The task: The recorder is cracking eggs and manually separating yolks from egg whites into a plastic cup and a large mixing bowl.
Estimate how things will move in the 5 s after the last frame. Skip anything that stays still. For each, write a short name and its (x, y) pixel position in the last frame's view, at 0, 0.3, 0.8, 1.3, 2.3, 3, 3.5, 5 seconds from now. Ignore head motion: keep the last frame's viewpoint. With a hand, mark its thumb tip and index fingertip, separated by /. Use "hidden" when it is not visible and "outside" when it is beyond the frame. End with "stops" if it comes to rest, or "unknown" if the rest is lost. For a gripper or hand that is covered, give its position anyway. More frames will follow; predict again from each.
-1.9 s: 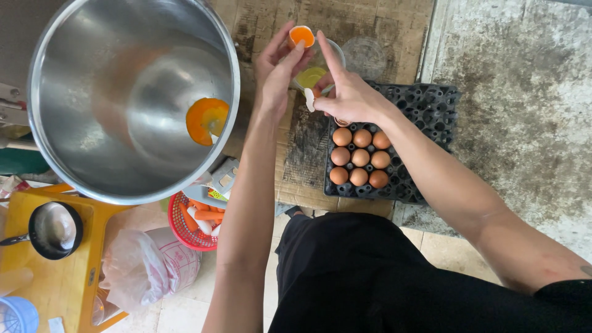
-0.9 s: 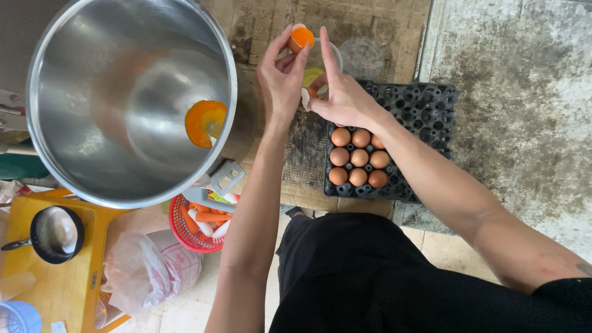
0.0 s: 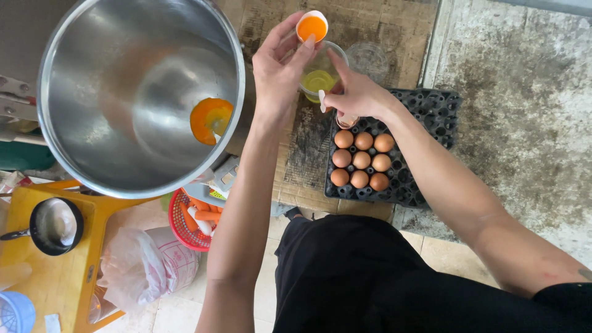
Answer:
brown eggshell half: (312, 27) (290, 21) (282, 37) (275, 49) (345, 134) stops
small jagged eggshell half: (324, 100) (333, 87) (367, 54) (360, 47) hidden hidden hidden hidden
brown egg: (384, 142) (384, 142) (384, 142) (384, 142) (384, 142) (346, 85) (239, 93) (322, 79)
left hand: (309, 42)/(299, 14) (284, 34)/outside (226, 80)/(235, 72) (270, 62)/(270, 31) (364, 77)/(364, 61) (277, 42)/(279, 27) (256, 60)/(255, 49) (332, 78)/(332, 62)
right hand: (328, 103)/(333, 48) (338, 90)/(336, 48) (375, 58)/(368, 38) (361, 62)/(362, 32) (402, 122)/(402, 110) (359, 92)/(357, 57) (295, 82)/(281, 49) (335, 78)/(327, 64)

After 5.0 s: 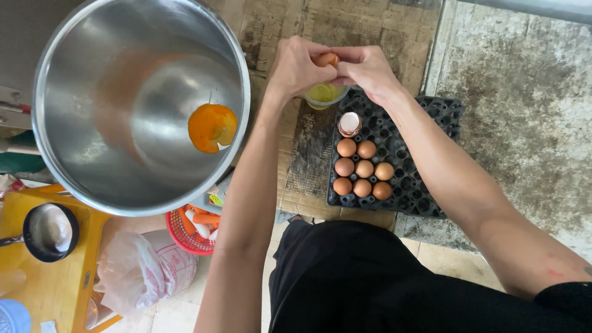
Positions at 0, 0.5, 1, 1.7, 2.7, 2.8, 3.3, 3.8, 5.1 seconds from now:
brown egg: (326, 60) (320, 61) (327, 64) (328, 63) (332, 58) (333, 56) (329, 56) (338, 55) (331, 55)
brown eggshell half: hidden hidden (312, 46) (312, 38) (302, 56) (305, 55) (312, 61) (312, 59) (304, 60)
left hand: (332, 64)/(331, 48) (323, 60)/(320, 44) (311, 50)/(307, 34) (310, 47)/(303, 29) (287, 44)/(298, 43) (295, 52)/(298, 43) (318, 70)/(314, 45) (310, 69)/(306, 44) (309, 70)/(304, 45)
right hand: (334, 65)/(326, 52) (332, 69)/(322, 52) (333, 70)/(327, 47) (334, 72)/(330, 47) (337, 69)/(334, 41) (338, 68)/(335, 39) (336, 69)/(332, 38) (336, 69)/(330, 42) (334, 66)/(335, 37)

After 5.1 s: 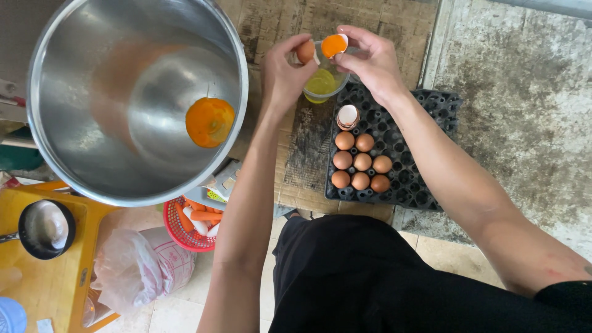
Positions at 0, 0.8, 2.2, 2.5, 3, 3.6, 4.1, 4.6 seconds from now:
brown egg: (335, 45) (338, 40) (335, 38) (335, 37) (330, 32) (328, 71) (324, 81) (319, 86)
brown eggshell half: (307, 52) (309, 46) (307, 41) (306, 40) (312, 39) stops
left hand: (313, 62)/(307, 36) (305, 55)/(303, 28) (311, 51)/(304, 23) (310, 51)/(303, 23) (311, 49)/(309, 21) (304, 46)/(303, 21) (304, 43)/(303, 24) (304, 39)/(306, 23)
right hand: (338, 57)/(339, 26) (337, 55)/(332, 25) (339, 51)/(340, 20) (340, 47)/(340, 18) (334, 49)/(331, 15) (329, 84)/(333, 17) (329, 92)/(331, 19) (324, 94)/(328, 22)

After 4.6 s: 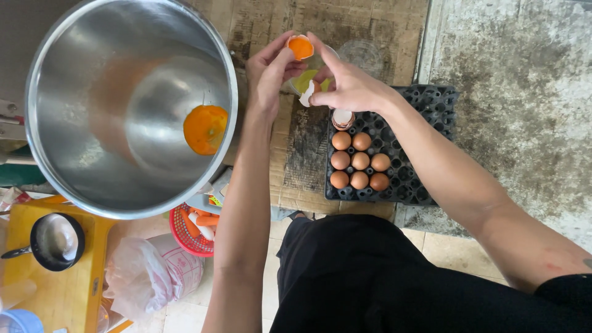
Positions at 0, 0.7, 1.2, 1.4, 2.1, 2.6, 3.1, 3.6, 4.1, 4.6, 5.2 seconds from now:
brown egg: (309, 93) (320, 82) (316, 70) (295, 74) (219, 126) (261, 74) (368, 108) (338, 121) stops
brown eggshell half: (300, 47) (306, 22) (219, 76) (217, 84) (200, 99) (265, 45) hidden hidden hidden hidden hidden
brown egg: (362, 142) (362, 142) (362, 142) (362, 142) (362, 142) (362, 142) (362, 142) (375, 142) (254, 143) (195, 148) (283, 93)
left hand: (291, 48)/(292, 32) (287, 28)/(296, 8) (212, 76)/(216, 64) (213, 89)/(216, 79) (197, 110)/(200, 90) (264, 65)/(261, 22) (341, 59)/(346, 34) (307, 47)/(307, 24) (255, 55)/(257, 38) (272, 73)/(266, 38) (336, 70)/(325, 32)
right hand: (314, 100)/(313, 30) (326, 90)/(322, 49) (344, 58)/(338, 32) (344, 43)/(338, 10) (257, 102)/(238, 79) (283, 63)/(280, 17) (363, 110)/(366, 90) (364, 145)/(373, 126) (309, 84)/(300, 47) (300, 79)/(287, 39) (333, 58)/(322, 35)

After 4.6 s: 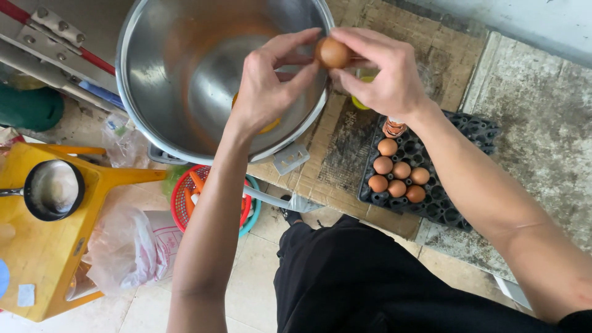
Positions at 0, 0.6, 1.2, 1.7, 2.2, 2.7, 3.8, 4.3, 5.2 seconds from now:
brown egg: (333, 52) (384, 38) (364, 58) (363, 58) (362, 65) (364, 62) (361, 54) (373, 46) (370, 51)
small brown eggshell piece: hidden hidden hidden hidden (335, 41) (326, 65) (334, 74) (337, 68) (343, 61)
left hand: (313, 61)/(314, 27) (371, 71)/(367, 33) (357, 77)/(351, 65) (352, 57)/(351, 49) (341, 53)/(337, 31) (324, 64)/(320, 56) (334, 64)/(335, 58) (329, 60)/(332, 54) (342, 54)/(337, 48)
right hand: (336, 73)/(332, 33) (367, 62)/(360, 38) (355, 73)/(349, 62) (361, 74)/(349, 60) (361, 75)/(354, 63) (360, 72)/(356, 59) (351, 78)/(355, 50) (358, 75)/(360, 47) (365, 68)/(366, 48)

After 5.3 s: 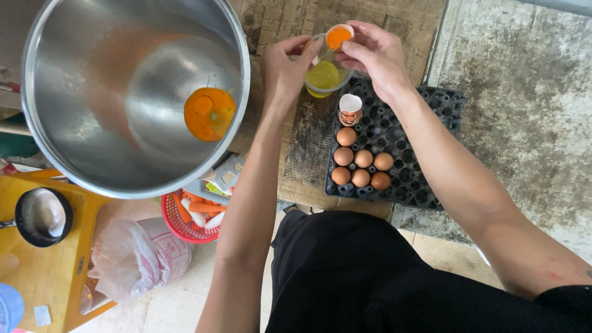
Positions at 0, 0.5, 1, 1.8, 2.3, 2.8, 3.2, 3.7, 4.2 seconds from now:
brown egg: (339, 37) (337, 37) (340, 32) (335, 42) (345, 36) (346, 36) (350, 30) (351, 32) (345, 29)
small brown eggshell piece: (314, 51) (321, 47) (321, 45) (321, 38) (314, 44) (322, 38) (326, 42) (321, 37) (323, 37)
left hand: (319, 42)/(313, 38) (320, 39)/(316, 31) (312, 35)/(315, 29) (321, 32)/(319, 26) (322, 40)/(312, 31) (326, 38)/(319, 24) (325, 34)/(324, 26) (309, 27)/(313, 23) (314, 25)/(315, 21)

